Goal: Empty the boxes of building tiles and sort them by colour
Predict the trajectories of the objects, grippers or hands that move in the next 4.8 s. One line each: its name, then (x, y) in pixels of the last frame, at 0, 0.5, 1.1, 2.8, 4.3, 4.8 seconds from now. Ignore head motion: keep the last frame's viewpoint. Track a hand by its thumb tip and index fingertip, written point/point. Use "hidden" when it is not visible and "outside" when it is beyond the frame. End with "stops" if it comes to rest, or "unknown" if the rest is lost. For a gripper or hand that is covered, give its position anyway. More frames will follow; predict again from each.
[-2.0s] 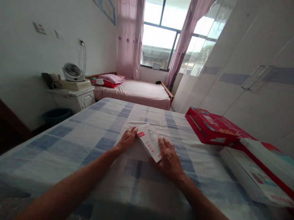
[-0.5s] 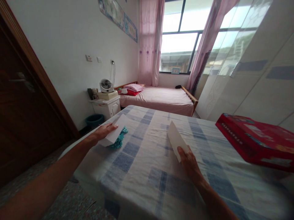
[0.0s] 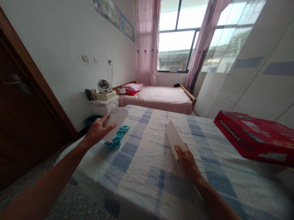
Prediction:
small white box base: (116, 123) (146, 135) (155, 150) (135, 109) (136, 113) (136, 113)
white lid with red logo: (175, 139) (175, 131) (160, 141) (139, 108) stops
long white box base: outside outside outside hidden outside (180, 151)
white lid with red and blue labels: hidden hidden hidden hidden outside (189, 143)
left hand: (116, 124)/(109, 115) (141, 129)/(148, 131) (160, 137)/(164, 136) (149, 115)/(146, 108) (177, 157)/(181, 151) (181, 144)/(192, 144)
right hand: (177, 145)/(175, 145) (177, 146)/(177, 133) (158, 166)/(162, 141) (167, 156)/(165, 147) outside (196, 157)/(205, 145)

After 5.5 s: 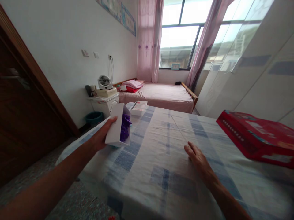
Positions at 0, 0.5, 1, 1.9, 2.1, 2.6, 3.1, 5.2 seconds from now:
long white box base: (118, 125) (126, 124) (138, 127) (160, 155) (156, 157) (165, 131) (150, 115) (149, 112)
white lid with red and blue labels: (180, 131) (181, 135) (180, 139) (165, 136) (165, 144) (163, 119) (149, 107) (146, 108)
purple building tiles: (125, 125) (134, 139) stops
left hand: (119, 117)/(124, 122) (131, 118)/(131, 122) (141, 129)/(133, 113) (158, 133)/(160, 128) (156, 134)/(159, 130) (146, 147)/(147, 134) (134, 161)/(139, 141) unknown
right hand: (187, 145)/(188, 141) (185, 149)/(187, 142) (182, 152)/(185, 143) (165, 156)/(174, 139) (174, 155)/(178, 141) (171, 126)/(168, 126) (155, 111)/(155, 111) (150, 115)/(152, 109)

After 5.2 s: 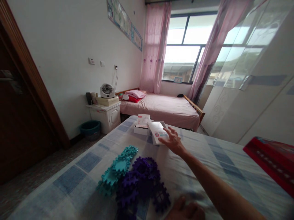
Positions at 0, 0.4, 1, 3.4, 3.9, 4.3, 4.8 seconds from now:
right hand: (160, 138)/(162, 129) (156, 146)/(159, 132) (159, 148)/(166, 132) unknown

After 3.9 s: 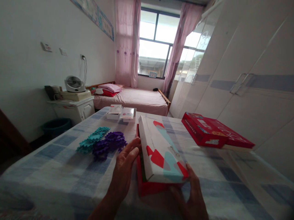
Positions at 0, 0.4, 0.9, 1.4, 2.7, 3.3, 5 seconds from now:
red shoebox base: (152, 180) (159, 158) (158, 156) (150, 147) (135, 140) (153, 139) (151, 119)
white, red and teal shoebox lid: (161, 147) (190, 145) (182, 174) (182, 174) (182, 174) (182, 174) (189, 153)
lime green building tiles: hidden (160, 165) (157, 164) (150, 143) (113, 143) (120, 140) (120, 140)
left hand: (138, 148)/(139, 139) (158, 157)/(159, 143) (141, 157)/(136, 139) (132, 149)/(138, 145) (134, 145)/(140, 142) (149, 155)/(148, 145) (144, 115)/(141, 115)
right hand: (174, 182)/(187, 165) (194, 172)/(194, 171) (192, 182)/(205, 166) (166, 147)/(170, 130) (134, 141)/(132, 122) (168, 160)/(174, 142) (184, 179)/(186, 166)

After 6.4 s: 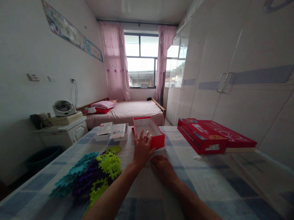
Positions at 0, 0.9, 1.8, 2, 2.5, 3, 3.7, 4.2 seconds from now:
red shoebox base: (149, 133) (140, 129) stops
white, red and teal shoebox lid: (156, 150) (144, 144) stops
red printed box with hinged lid: (201, 136) (201, 136) (197, 135) (196, 135) (199, 135) (197, 163) (198, 163) (195, 164)
left hand: (152, 146)/(152, 135) (137, 143)/(141, 129) (166, 171)/(163, 155) (166, 171)/(164, 156) (163, 171)/(163, 157) (167, 166)/(172, 155) (175, 171)/(183, 165) (176, 171)/(183, 168)
right hand: (154, 164)/(150, 163) (155, 166)/(151, 164) (199, 141)/(202, 139) (199, 141)/(201, 137) (198, 138)/(200, 137) (195, 175)/(193, 173) (190, 173)/(184, 170) (203, 170)/(197, 160)

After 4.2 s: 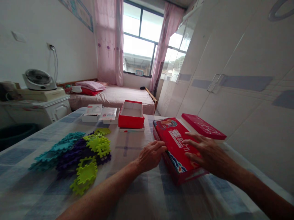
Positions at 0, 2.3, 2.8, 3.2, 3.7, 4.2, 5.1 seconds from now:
red printed box with hinged lid: (179, 147) (186, 148) (159, 130) (123, 120) (102, 109) (106, 113) (102, 111)
orange building tiles: hidden (181, 156) (157, 149) (117, 147) (94, 146) (94, 150) (100, 156)
left hand: (162, 152)/(169, 150) (166, 170)/(166, 156) unknown

